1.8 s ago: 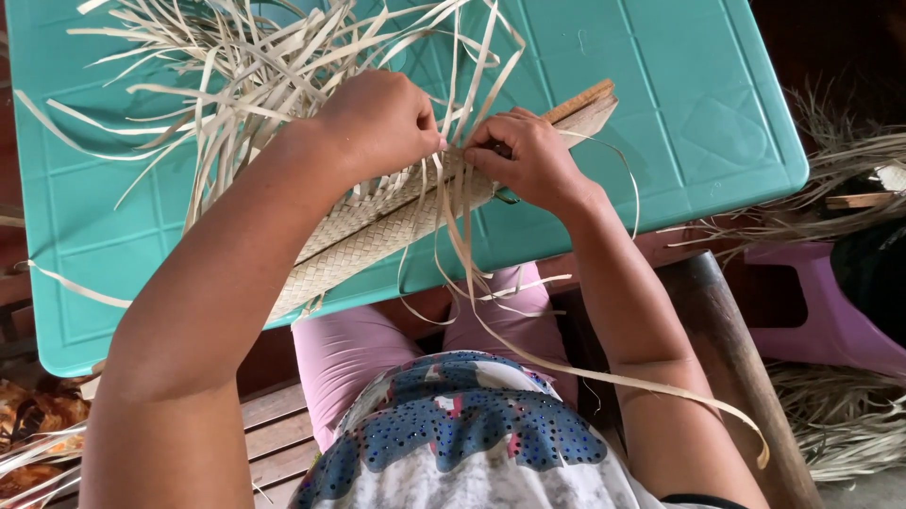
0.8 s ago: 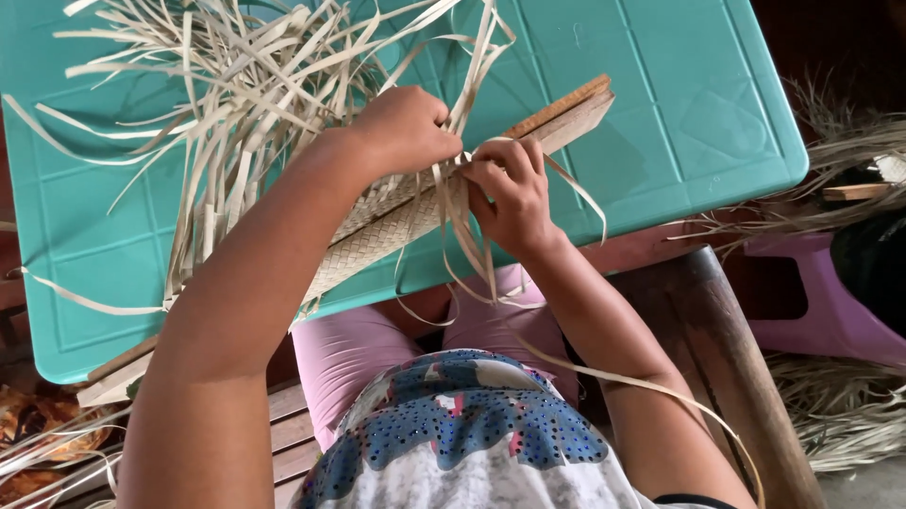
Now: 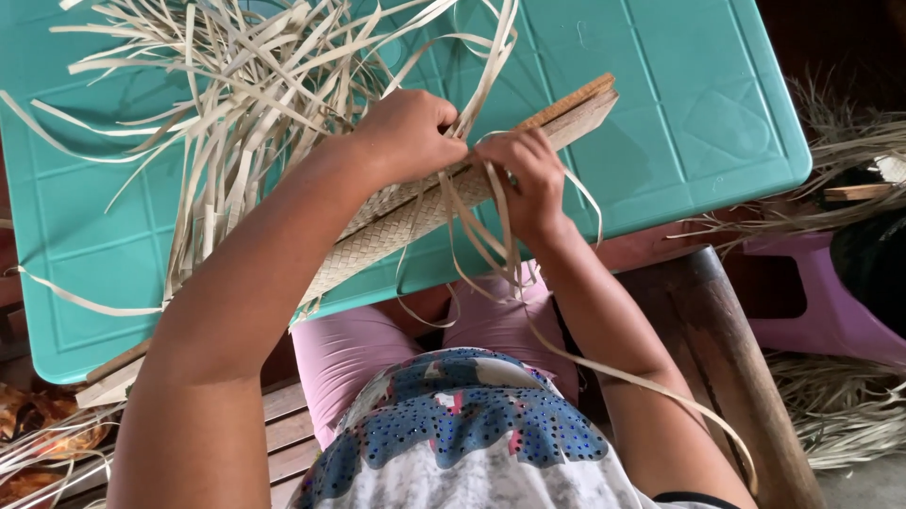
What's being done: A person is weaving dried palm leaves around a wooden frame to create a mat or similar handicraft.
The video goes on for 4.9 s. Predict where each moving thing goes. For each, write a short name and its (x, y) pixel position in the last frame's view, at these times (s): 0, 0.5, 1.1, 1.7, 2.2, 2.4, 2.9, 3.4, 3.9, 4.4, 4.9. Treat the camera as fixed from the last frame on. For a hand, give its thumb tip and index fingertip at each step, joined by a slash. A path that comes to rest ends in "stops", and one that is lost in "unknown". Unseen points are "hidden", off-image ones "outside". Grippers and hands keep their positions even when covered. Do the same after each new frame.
woven palm leaf mat with loose ends: (374, 222) (379, 224) (377, 221) (381, 224) (377, 231) (363, 230) (363, 222) (353, 235) (352, 238) (364, 236) (368, 237)
bunch of dried palm leaf strips: (484, 82) (499, 83) (490, 84) (487, 79) (505, 55) (480, 66) (457, 61) (469, 82) stops
left hand: (450, 146)/(423, 141) (459, 161)/(442, 162) (452, 157)/(427, 150) (466, 152)/(430, 156) (465, 160)/(447, 161) (444, 141)/(434, 142) (431, 140)/(416, 157) (426, 141)/(398, 167) (431, 135)/(410, 161) (443, 137)/(424, 152) (437, 141)/(412, 164)
right hand: (475, 154)/(475, 159) (519, 85)/(506, 94) (471, 162)/(479, 144) (469, 171)/(472, 169) (543, 21)/(542, 33) (513, 106)/(519, 112) (454, 143)/(449, 130) (433, 184)/(437, 183) (433, 199)/(444, 175) (465, 169)/(469, 161) (518, 17)/(544, 29)

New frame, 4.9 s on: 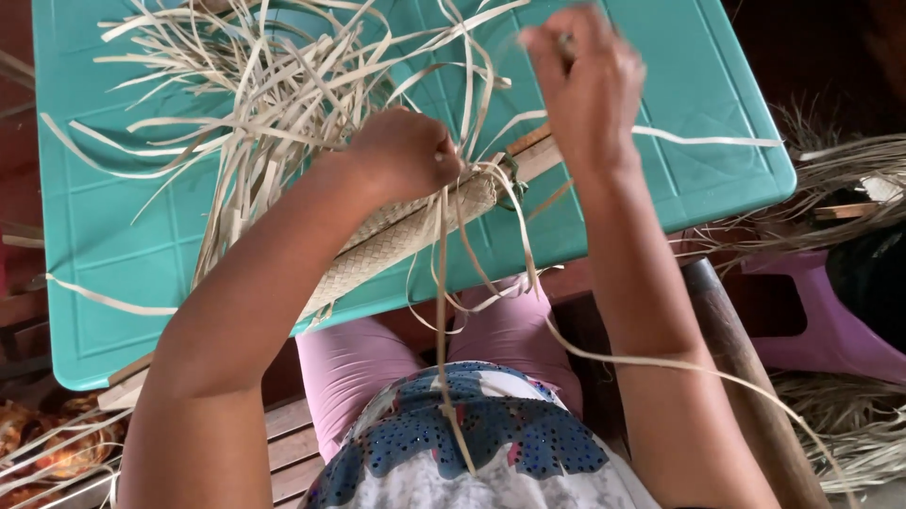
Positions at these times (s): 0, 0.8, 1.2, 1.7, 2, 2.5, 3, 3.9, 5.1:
woven palm leaf mat with loose ends: (379, 243) (370, 242) (374, 239) (376, 238) (377, 238) (379, 237) (387, 237) (395, 235) (397, 231)
bunch of dried palm leaf strips: (476, 105) (488, 137) (481, 164) (474, 131) (485, 122) (522, 101) (511, 114) (530, 90) (490, 85)
left hand: (444, 155)/(421, 176) (446, 163)/(443, 173) (451, 156)/(439, 172) (447, 154)/(424, 154) (459, 154)/(446, 166) (456, 161)/(435, 168) (466, 166)/(440, 177) (462, 161)/(451, 170) (478, 165)/(445, 170)
right hand: (518, 44)/(541, 53) (463, 190)/(474, 181) (457, 202)/(456, 198) (448, 197)/(475, 203) (485, 160)/(505, 176) (501, 117)/(508, 111) (475, 144)/(485, 140) (566, 42)/(512, 50) (498, 153)/(504, 157)

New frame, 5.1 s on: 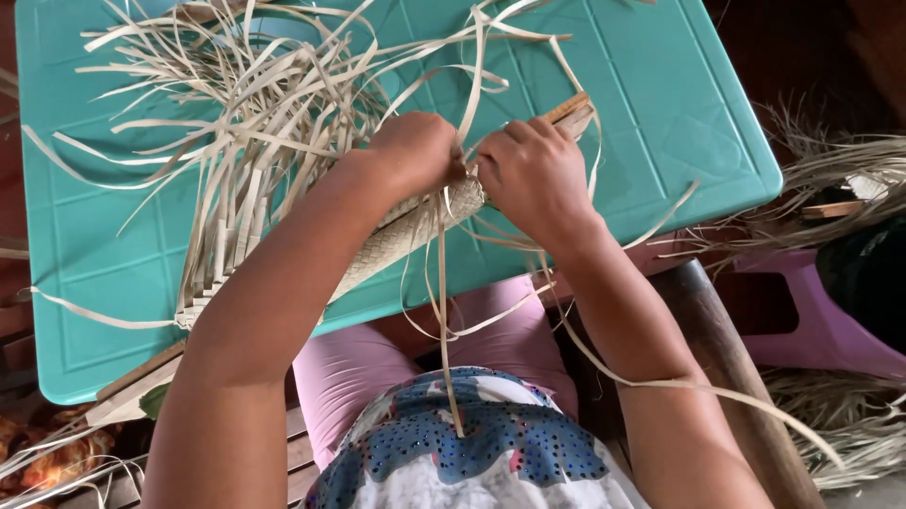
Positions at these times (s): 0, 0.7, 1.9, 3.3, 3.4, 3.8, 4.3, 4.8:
woven palm leaf mat with loose ends: (385, 238) (384, 239) (382, 244) (337, 263) (337, 268) (327, 266) (324, 269) (318, 277)
bunch of dried palm leaf strips: (476, 91) (479, 92) hidden (486, 74) (489, 72) (489, 95) (488, 92) (485, 100)
left hand: (466, 170)/(433, 175) (458, 162)/(430, 177) (459, 170)/(442, 166) (396, 363)/(374, 358) (379, 359)/(373, 358) (473, 269)/(470, 252) (457, 240)/(456, 228) (448, 242)/(447, 224)
right hand: (485, 159)/(491, 162) (473, 185)/(478, 167) unknown

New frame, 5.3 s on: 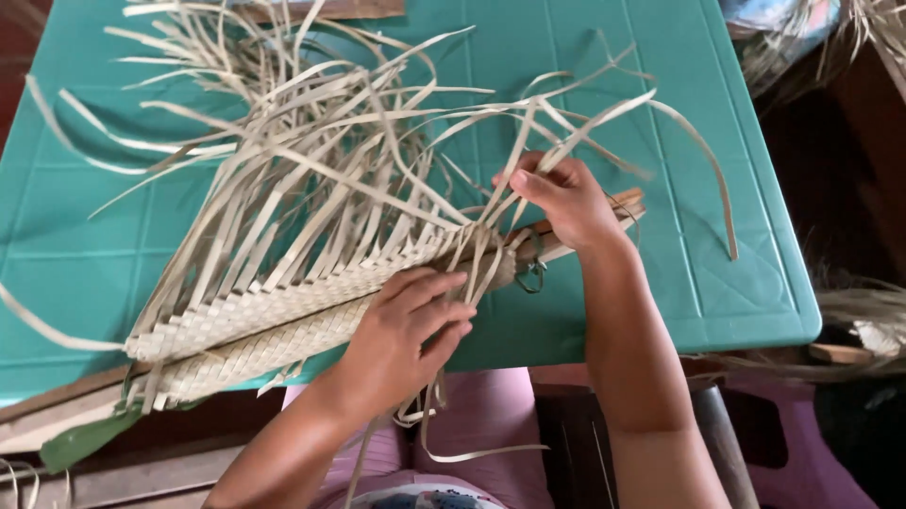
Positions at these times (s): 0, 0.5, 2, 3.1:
woven palm leaf mat with loose ends: (311, 308) (367, 303) (381, 311) (359, 312)
bunch of dried palm leaf strips: (552, 153) (566, 149) (560, 130) (523, 149)
left hand: (465, 328)/(471, 315) (493, 250)/(455, 220) (561, 215)/(539, 171) (421, 194)/(403, 245)
right hand: (512, 177)/(510, 183) (534, 193)/(553, 195) (523, 237)/(549, 238) (507, 232)/(506, 239)

